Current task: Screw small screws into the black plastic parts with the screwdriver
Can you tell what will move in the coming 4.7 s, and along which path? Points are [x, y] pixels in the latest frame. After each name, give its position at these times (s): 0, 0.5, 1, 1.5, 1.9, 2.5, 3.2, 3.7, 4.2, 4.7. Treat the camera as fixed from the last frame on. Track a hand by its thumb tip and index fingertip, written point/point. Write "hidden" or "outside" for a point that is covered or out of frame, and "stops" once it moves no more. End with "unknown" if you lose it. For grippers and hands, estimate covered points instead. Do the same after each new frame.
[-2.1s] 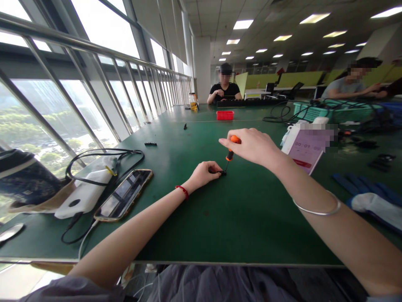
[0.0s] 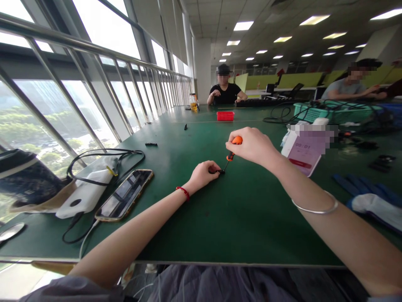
orange and black screwdriver: [232, 154] [226, 156] stops
right hand: [228, 145]/[231, 149] [223, 147]/[225, 152] [221, 142]/[226, 149] [221, 150]/[221, 144] [222, 146]/[224, 145] [222, 148]/[224, 142] [223, 146]/[224, 143] [220, 145]/[226, 149] [221, 152]/[222, 145] [219, 148]/[223, 148]

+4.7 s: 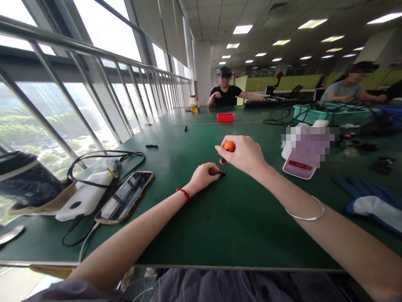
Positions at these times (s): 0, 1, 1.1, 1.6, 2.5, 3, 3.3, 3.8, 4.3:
orange and black screwdriver: [225, 156] [225, 156] [224, 156] [222, 158] [237, 141] [229, 168] [229, 169] [229, 169] [231, 165]
right hand: [220, 149]/[224, 150] [218, 148]/[224, 150] [219, 150]/[222, 147] [215, 150]/[222, 144] [233, 139]/[231, 146] [229, 175]/[228, 173] [228, 176]/[227, 173] [228, 177]/[227, 175] [227, 175]/[227, 169]

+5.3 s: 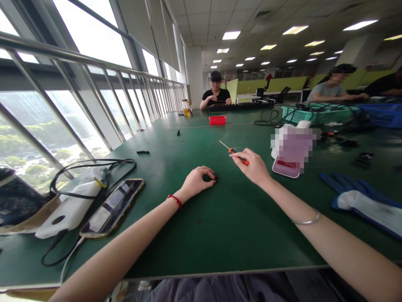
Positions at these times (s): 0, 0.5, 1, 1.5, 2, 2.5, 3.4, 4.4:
orange and black screwdriver: [236, 154] [232, 158] [230, 162] [228, 164] [227, 164] [230, 159] [234, 165] [228, 162]
small black plastic part: [214, 177] [163, 161] [160, 165] [160, 165] [160, 165] [175, 166] [211, 178] [211, 179]
left hand: [214, 182]/[214, 182] [167, 163]/[166, 163] [159, 161]/[156, 162] [160, 164]/[158, 164] [160, 165]/[158, 164] [175, 167]/[174, 167] [212, 180]/[213, 180] [213, 181]/[213, 180]
right hand: [234, 158]/[230, 158] [232, 163]/[227, 163] [230, 166]/[226, 166] [228, 168]/[223, 168] [227, 169]/[223, 170] [231, 162]/[228, 157] [235, 160]/[238, 164] [225, 151]/[229, 153]

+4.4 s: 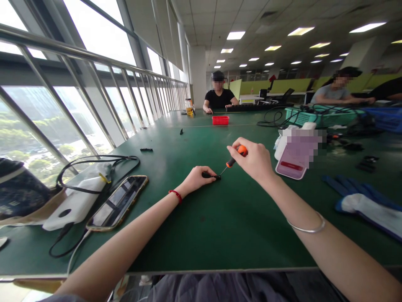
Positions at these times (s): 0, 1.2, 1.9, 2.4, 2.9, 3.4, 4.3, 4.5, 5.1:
right hand: [230, 149]/[234, 152] [230, 152]/[233, 147] [229, 150]/[231, 149] [231, 151]/[234, 143] [230, 150]/[234, 149] [231, 150]/[235, 150] [232, 152]/[234, 145] [231, 148]/[235, 153] [230, 150]/[234, 150]

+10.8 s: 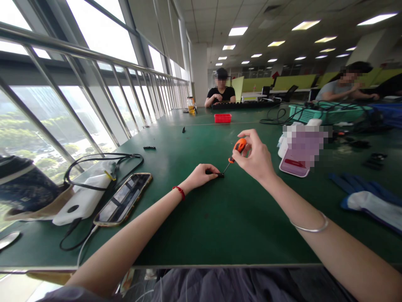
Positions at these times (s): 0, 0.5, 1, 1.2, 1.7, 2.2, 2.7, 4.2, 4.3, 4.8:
orange and black screwdriver: [234, 155] [236, 157] [236, 156] [235, 157] [234, 155] [228, 160] [228, 160] [227, 159] [229, 163] [229, 165]
right hand: [232, 151]/[237, 140] [232, 148]/[237, 146] [233, 147]/[239, 146] [234, 151]/[237, 142] [232, 150]/[237, 148] [225, 157]/[229, 158] [225, 157]/[230, 158] [225, 159]/[229, 145] [223, 158]/[230, 146] [222, 159]/[228, 149]

